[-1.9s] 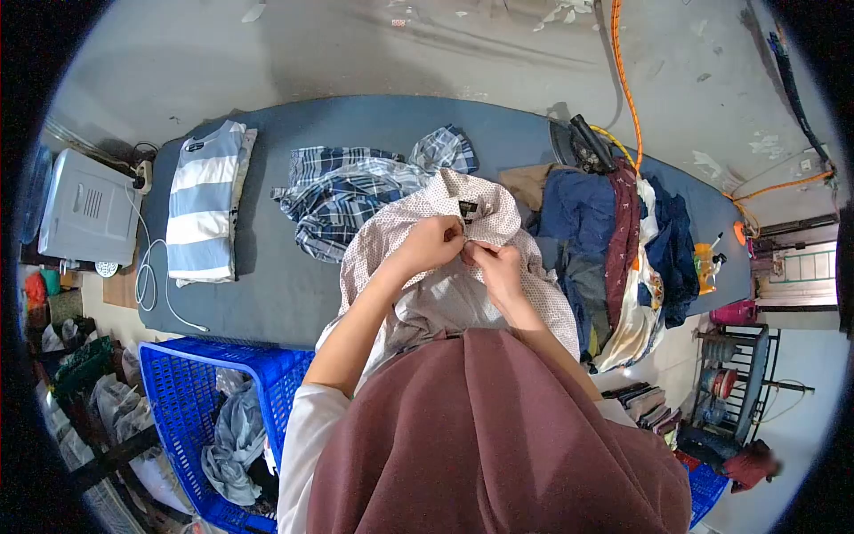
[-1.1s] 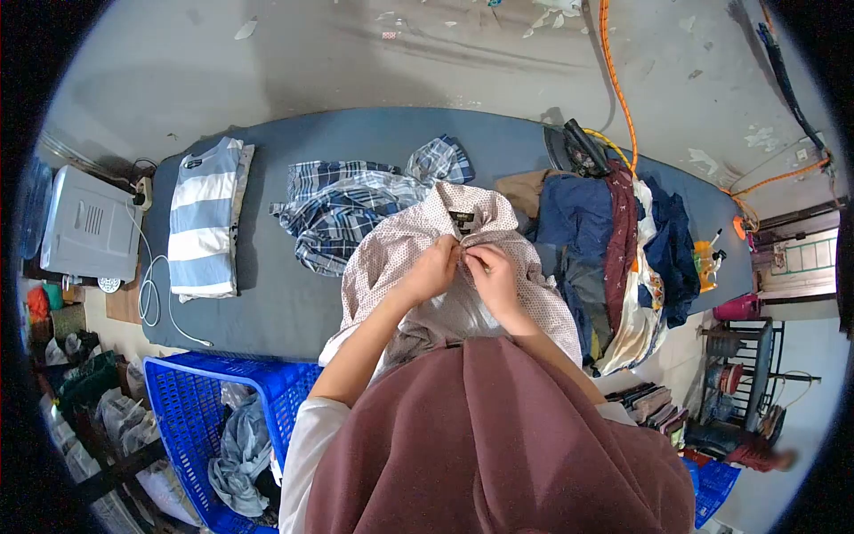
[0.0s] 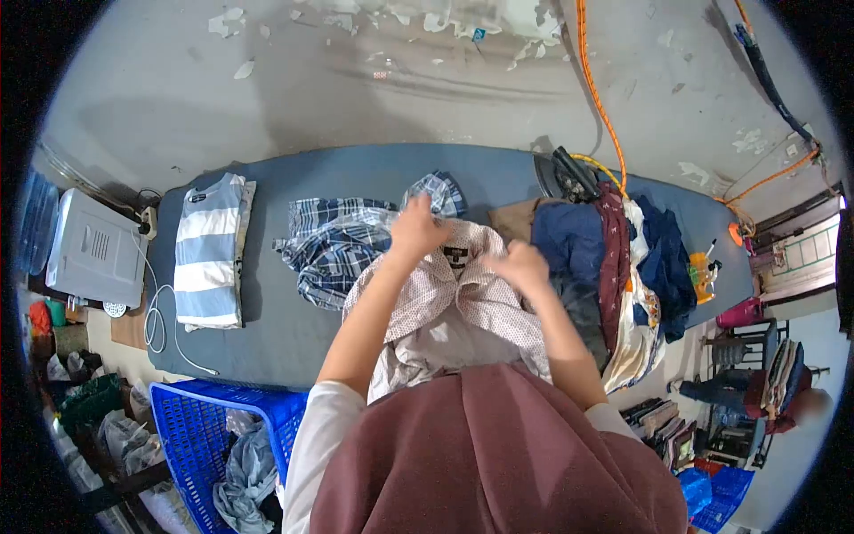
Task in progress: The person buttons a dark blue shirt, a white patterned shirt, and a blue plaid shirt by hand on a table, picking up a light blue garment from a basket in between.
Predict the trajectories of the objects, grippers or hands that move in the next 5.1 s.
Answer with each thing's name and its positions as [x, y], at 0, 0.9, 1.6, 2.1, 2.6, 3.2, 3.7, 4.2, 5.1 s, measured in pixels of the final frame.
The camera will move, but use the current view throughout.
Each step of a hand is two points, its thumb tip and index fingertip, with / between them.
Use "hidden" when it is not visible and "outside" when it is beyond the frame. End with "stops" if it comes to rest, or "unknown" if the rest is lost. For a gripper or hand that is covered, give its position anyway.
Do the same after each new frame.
white patterned shirt: [454, 310] [432, 307] [425, 318] [513, 312] [396, 303] [411, 295] [440, 322] [422, 288] [414, 281]
left hand: [440, 219]/[426, 205] [422, 233]/[422, 225] [407, 242]/[408, 234] [406, 344]/[404, 336] [320, 324]/[278, 303] [330, 397]/[320, 397] [339, 412]/[310, 390] [413, 353]/[400, 339] [399, 264]/[393, 262]
right hand: [486, 261]/[513, 261] [478, 262]/[479, 264] [450, 288]/[458, 269] [693, 254]/[712, 228] [496, 246]/[512, 215] [525, 320]/[530, 310] [566, 287]/[567, 301] [468, 277]/[473, 269] [431, 244]/[431, 241]

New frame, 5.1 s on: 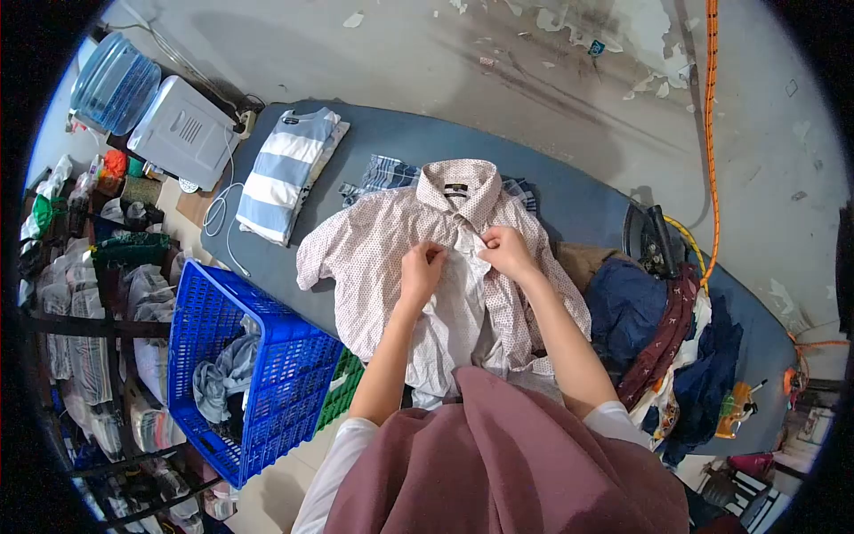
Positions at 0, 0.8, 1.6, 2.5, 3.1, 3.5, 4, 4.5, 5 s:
white patterned shirt: [450, 276] [448, 284] [454, 279] [452, 278] [450, 285] [443, 291] [438, 294] [433, 285] [435, 283]
left hand: [444, 254]/[439, 250] [453, 256]/[452, 253] [449, 249]/[444, 237] [428, 204]/[427, 209] [406, 264]/[408, 251] [399, 352]/[393, 338] [379, 344]/[377, 342] [420, 301]/[423, 292] [421, 295]/[421, 289]
right hand: [481, 248]/[483, 246] [463, 255]/[461, 257] [462, 256]/[461, 252] [499, 254]/[506, 246] [556, 317]/[566, 306] [506, 359]/[511, 342] [448, 366]/[465, 372] [445, 311]/[455, 303] [456, 311]/[463, 306]

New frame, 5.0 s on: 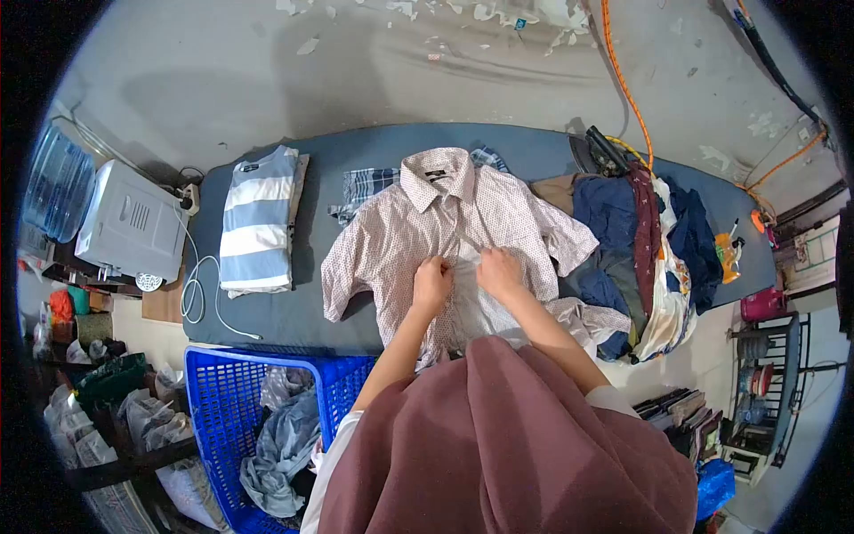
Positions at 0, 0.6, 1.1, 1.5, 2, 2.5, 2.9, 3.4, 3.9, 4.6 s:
white patterned shirt: [456, 254] [458, 255] [458, 256] [457, 254] [457, 252] [458, 256] [457, 223] [442, 235] [451, 235] [437, 230]
left hand: [448, 271]/[445, 266] [461, 272]/[459, 270] [458, 267]/[459, 266] [459, 266]/[455, 264] [456, 261]/[445, 247] [332, 271]/[329, 272] [233, 168]/[240, 161] [412, 324]/[390, 298] [383, 304]/[387, 308] [431, 232]/[430, 223]
right hand: [486, 267]/[489, 262] [470, 271]/[470, 269] [470, 269]/[469, 275] [466, 271]/[466, 268] [481, 258]/[478, 254] [569, 250]/[572, 251] [652, 147]/[650, 145] [553, 265]/[570, 244] [560, 245]/[565, 241] [459, 213]/[467, 203]

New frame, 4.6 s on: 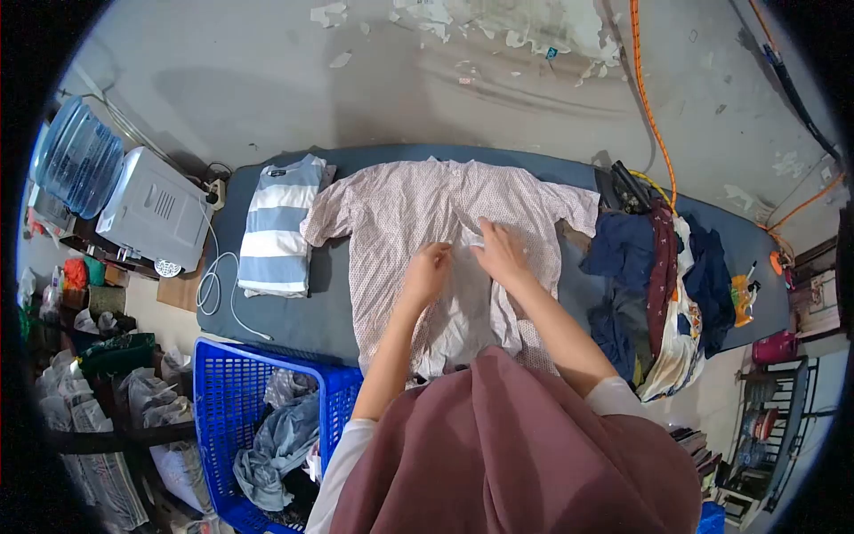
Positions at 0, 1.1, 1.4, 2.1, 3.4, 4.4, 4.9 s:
white patterned shirt: [454, 256] [451, 237] [454, 238] [453, 237] [452, 239] [455, 253] [456, 261]
left hand: [447, 258]/[447, 248] [451, 241]/[453, 241] [453, 240]/[453, 243] [449, 243]/[441, 230] [448, 250]/[450, 237] [448, 236]/[446, 218] [441, 283]/[439, 278]
right hand: [477, 241]/[485, 232] [459, 241]/[460, 245] [463, 244]/[464, 244] [458, 246]/[458, 244] [460, 255]/[458, 250] [460, 232]/[460, 238] [475, 277]/[478, 278]

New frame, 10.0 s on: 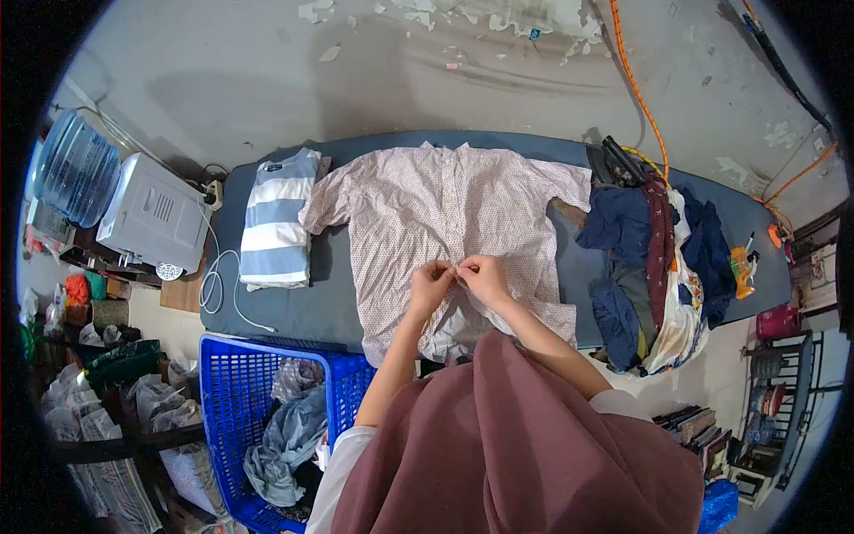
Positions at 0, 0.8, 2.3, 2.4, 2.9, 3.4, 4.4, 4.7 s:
left hand: [452, 269]/[451, 269] [451, 271]/[448, 267] [452, 269]/[451, 248] [453, 272]/[452, 252] [453, 268]/[452, 249] [429, 325]/[423, 316] [465, 315]/[461, 313] [468, 318]/[466, 318]
right hand: [460, 270]/[462, 269] [459, 270]/[460, 267] [468, 276]/[464, 266] [470, 280]/[466, 269] [463, 269]/[468, 266] [490, 300]/[490, 301] [480, 308]/[480, 307] [478, 315]/[475, 314]

